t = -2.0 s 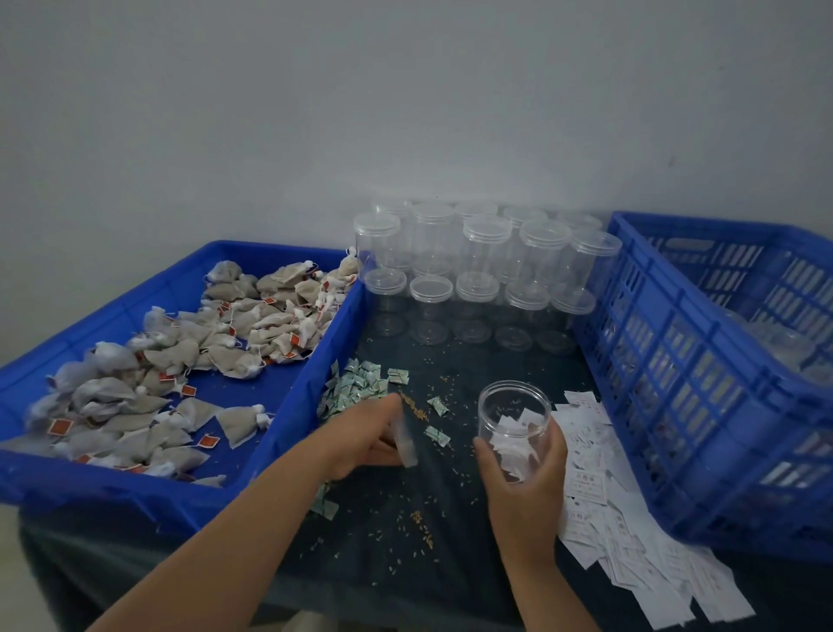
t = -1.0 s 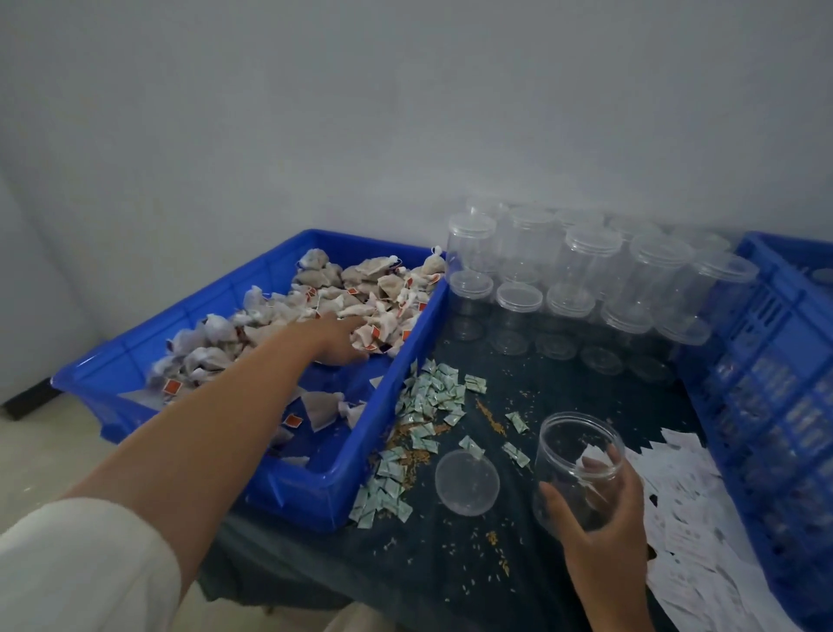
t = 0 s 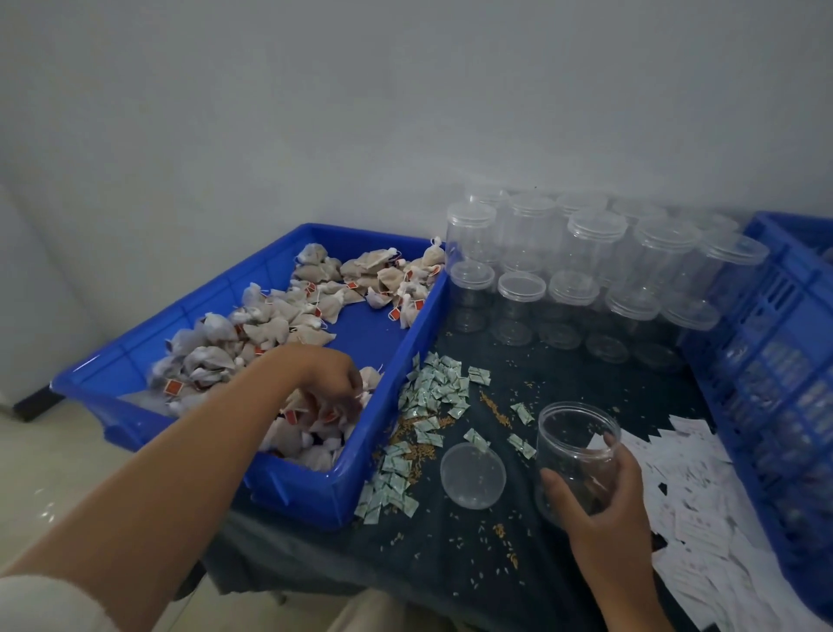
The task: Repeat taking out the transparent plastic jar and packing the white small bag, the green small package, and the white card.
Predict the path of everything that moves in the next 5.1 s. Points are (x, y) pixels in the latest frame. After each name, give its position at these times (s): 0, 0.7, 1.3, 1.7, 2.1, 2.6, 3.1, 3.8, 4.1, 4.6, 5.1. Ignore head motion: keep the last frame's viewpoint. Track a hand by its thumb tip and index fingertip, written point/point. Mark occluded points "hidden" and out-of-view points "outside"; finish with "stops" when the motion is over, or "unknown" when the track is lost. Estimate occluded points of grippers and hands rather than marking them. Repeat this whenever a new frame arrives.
transparent plastic jar: (575, 461) (577, 466) (569, 466) (558, 470) (555, 472) (555, 478) (570, 466) stops
bunch of small white bags: (341, 395) (334, 366) (357, 325) (486, 334) (568, 368) (585, 388) (559, 408) (540, 442) (559, 445) (567, 473) (578, 456)
left hand: (357, 413)/(342, 413) (338, 344)/(332, 365) (351, 307)/(348, 278) (485, 280)/(479, 287) (559, 316)/(544, 331) (579, 347)/(551, 359) (558, 365)/(550, 398) (547, 391)/(537, 415) (575, 349)/(547, 389) (608, 380)/(546, 414) (583, 413)/(587, 383)
right hand: (548, 482)/(611, 435) (545, 484)/(600, 441) (536, 484)/(587, 435) (537, 490)/(571, 435) (529, 494)/(567, 434) (532, 490)/(567, 438) (547, 480)/(586, 433) (536, 488)/(577, 434) (542, 482)/(579, 434) (538, 488)/(574, 436) (545, 485)/(584, 437)

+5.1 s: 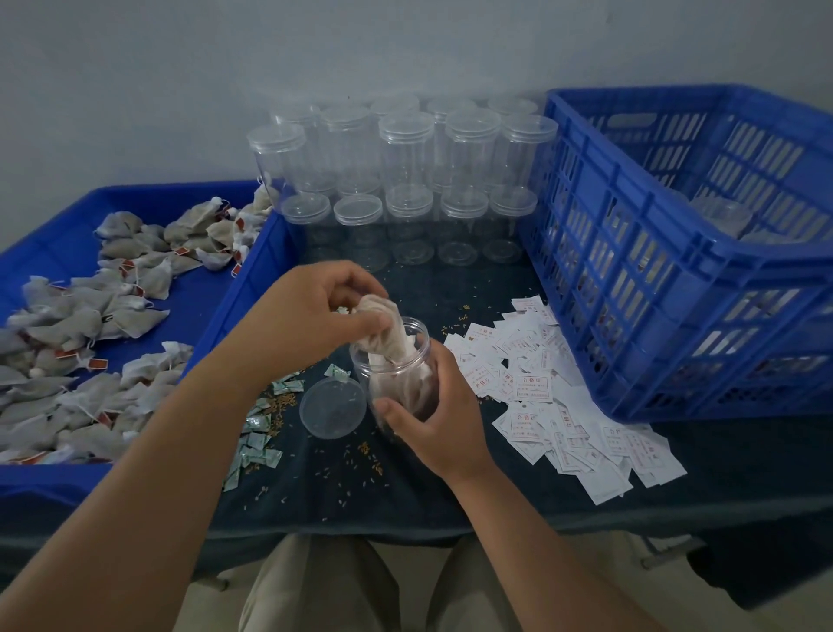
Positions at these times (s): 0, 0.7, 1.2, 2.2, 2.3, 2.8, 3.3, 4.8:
transparent plastic jar: (397, 371) (391, 376) (387, 382) (391, 386) (384, 388) (393, 384) (398, 376) (531, 377)
bunch of small white bags: (394, 358) (394, 388) (389, 390) (395, 399) (389, 403) (397, 405) (401, 396) (528, 394)
small white bags with red tags: hidden (167, 364) (153, 357) (383, 348) (379, 355) (394, 381) (404, 358) (542, 368)
left hand: (391, 316)/(390, 287) (148, 354)/(162, 332) (148, 349)/(138, 364) (382, 321)/(385, 324) (383, 296)/(376, 304) (381, 362)/(367, 391) (322, 369)/(342, 352) (481, 384)/(475, 374)
right hand: (378, 395)/(415, 339) (374, 401)/(406, 344) (371, 402)/(403, 345) (368, 409)/(398, 350) (362, 415)/(393, 352) (364, 405)/(397, 351) (379, 391)/(415, 344) (504, 388)/(556, 355)

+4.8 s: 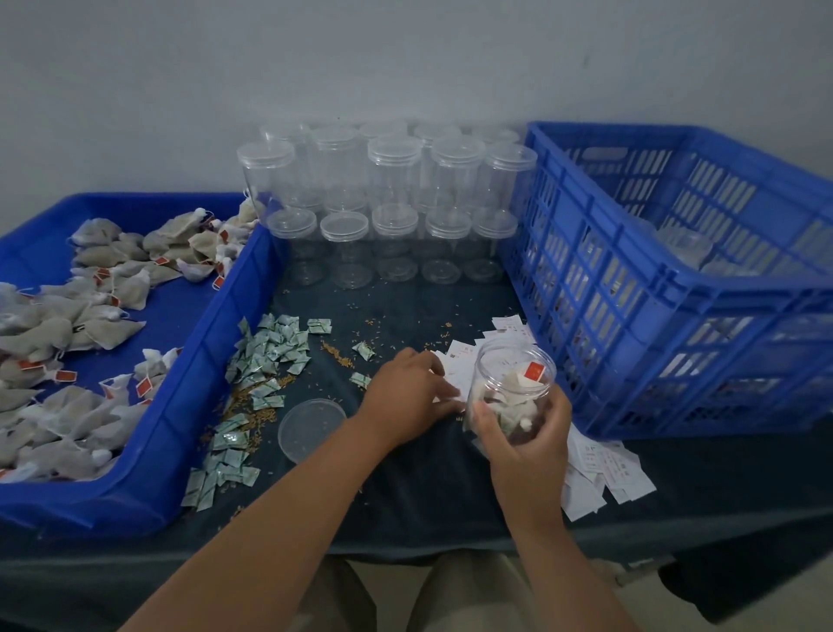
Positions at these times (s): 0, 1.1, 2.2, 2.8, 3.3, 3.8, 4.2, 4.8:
transparent plastic jar: (510, 395) (464, 411) (415, 418) hidden hidden (413, 458) (417, 458) (411, 460)
clear round jar lid: (311, 430) (316, 446) (405, 403) hidden hidden hidden (430, 410) hidden
bunch of small white bags: (508, 412) (464, 431) hidden hidden hidden hidden hidden hidden
small white bags with red tags: (521, 386) (476, 399) hidden hidden hidden hidden hidden hidden
left hand: (462, 401)/(456, 390) (361, 413)/(342, 387) (454, 450)/(440, 364) (466, 406)/(438, 379) (466, 429)/(470, 393) (461, 387)/(420, 380) (451, 409)/(450, 385) (465, 379)/(427, 376)
right hand: (484, 405)/(535, 374) (443, 437)/(488, 379) (374, 459)/(410, 398) (386, 456)/(396, 420) (383, 453)/(402, 408) (376, 462)/(397, 427) (373, 459)/(404, 405) (376, 466)/(396, 432)

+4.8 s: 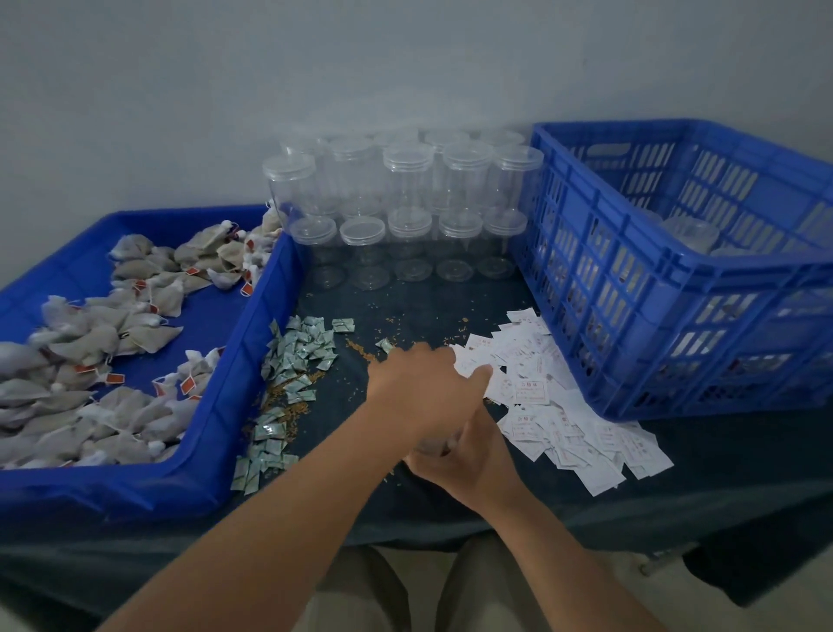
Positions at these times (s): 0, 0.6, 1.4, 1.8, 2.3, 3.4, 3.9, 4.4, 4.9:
transparent plastic jar: (439, 443) (431, 446) (448, 420) (450, 413) (465, 387) (639, 175) hidden hidden hidden
clear round jar lid: hidden hidden (451, 397) (448, 383) hidden (638, 129) hidden hidden hidden
bunch of small white bags: hidden hidden hidden hidden (471, 398) (636, 193) hidden hidden hidden
left hand: (486, 364)/(450, 365) (471, 395)/(496, 396) (472, 404)/(466, 388) (494, 385)/(476, 345) (514, 313)/(508, 324) (686, 221)/(654, 252) (687, 223)/(660, 254) (700, 221)/(661, 244) (505, 208)/(523, 223)
right hand: (406, 449)/(423, 418) (403, 447)/(426, 402) (407, 447)/(435, 385) (400, 443)/(438, 355) (436, 405)/(441, 346) (605, 147)/(649, 139) (600, 207)/(601, 200) (586, 146)/(590, 148) (480, 311)/(474, 308)

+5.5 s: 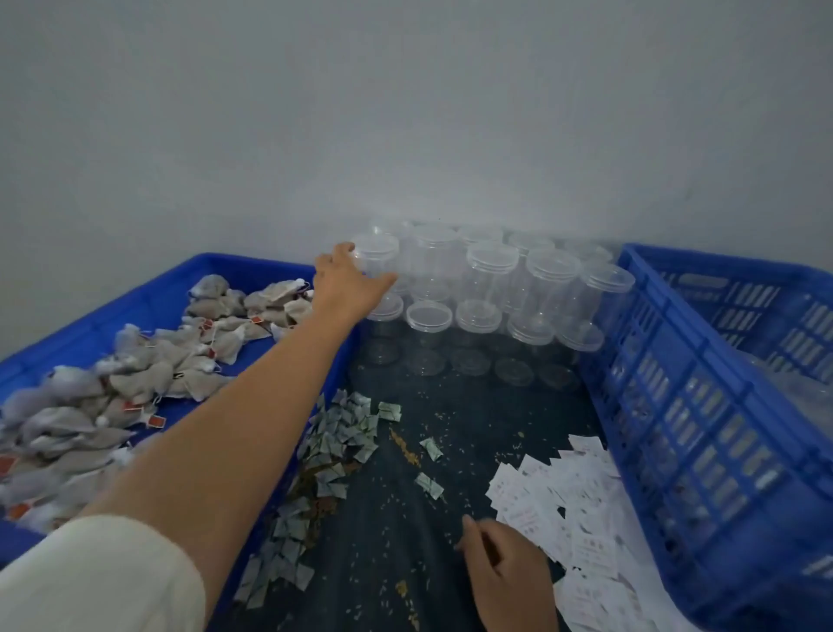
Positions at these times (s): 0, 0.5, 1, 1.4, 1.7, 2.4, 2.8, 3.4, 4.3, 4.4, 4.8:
transparent plastic jar: (377, 271) (378, 261) (461, 530) (467, 553) (465, 557) (515, 499) (503, 503) (493, 508) (471, 514) (470, 516) (472, 522)
clear round jar lid: (374, 245) (377, 235) (470, 469) (464, 529) (459, 525) (412, 485) (419, 539) (410, 537) stops
bunch of small white bags: hidden hidden hidden hidden hidden hidden (230, 449) (230, 466) (349, 399) (392, 424) (464, 478)
left hand: (396, 274)/(352, 248) (400, 262)/(354, 222) (504, 530)/(485, 425) (489, 580)/(493, 485) (498, 550)/(476, 483) (403, 472)/(413, 443) (427, 526)/(420, 452) (246, 461)/(264, 434) (349, 338)/(360, 350) (392, 365)/(399, 386) (465, 427)/(463, 442)
right hand: (463, 518)/(464, 560) (453, 525)/(468, 564) (423, 575)/(483, 486) (418, 572)/(463, 507) (419, 572)/(452, 519) (474, 522)/(532, 487) (466, 538)/(521, 491) (456, 543)/(507, 489) (438, 559)/(485, 492) (435, 558)/(481, 495) (442, 557)/(485, 497)

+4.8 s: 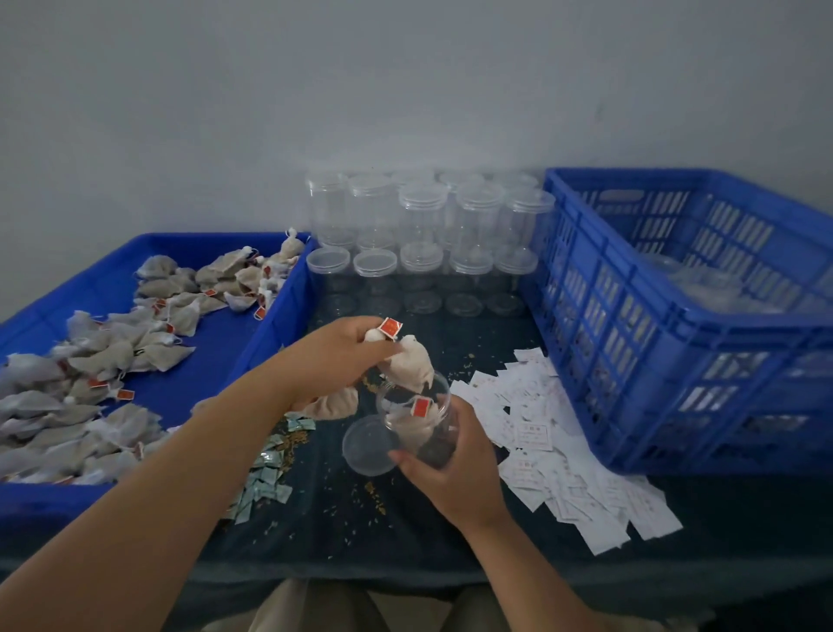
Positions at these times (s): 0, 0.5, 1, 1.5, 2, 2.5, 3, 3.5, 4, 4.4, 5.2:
bunch of small white bags: (396, 374) (406, 396) (407, 419) (418, 429) (413, 432) (411, 431) (416, 427) (412, 431) (421, 429) (419, 429) (421, 438)
small white bags with red tags: hidden hidden hidden hidden hidden (207, 419) (198, 395) (306, 314) (361, 375) (354, 334) (388, 394)
single small white bag: hidden hidden hidden hidden hidden hidden hidden (345, 358) (384, 455) (425, 555) hidden
left hand: (400, 340)/(400, 353) (420, 356)/(403, 355) (402, 300)/(406, 335) (422, 334)/(436, 369) (216, 365)/(225, 372) (193, 438)/(211, 441) (188, 355)/(210, 352) (291, 291)/(311, 280) (364, 347)/(392, 348) (358, 306)/(377, 299) (402, 309)/(407, 331)
right hand: (391, 446)/(428, 398) (393, 442)/(432, 397) (397, 441)/(435, 401) (392, 441)/(429, 396) (394, 446)/(426, 405) (395, 449)/(426, 415) (400, 443)/(429, 413) (392, 445)/(427, 409) (401, 439)/(432, 401) stops

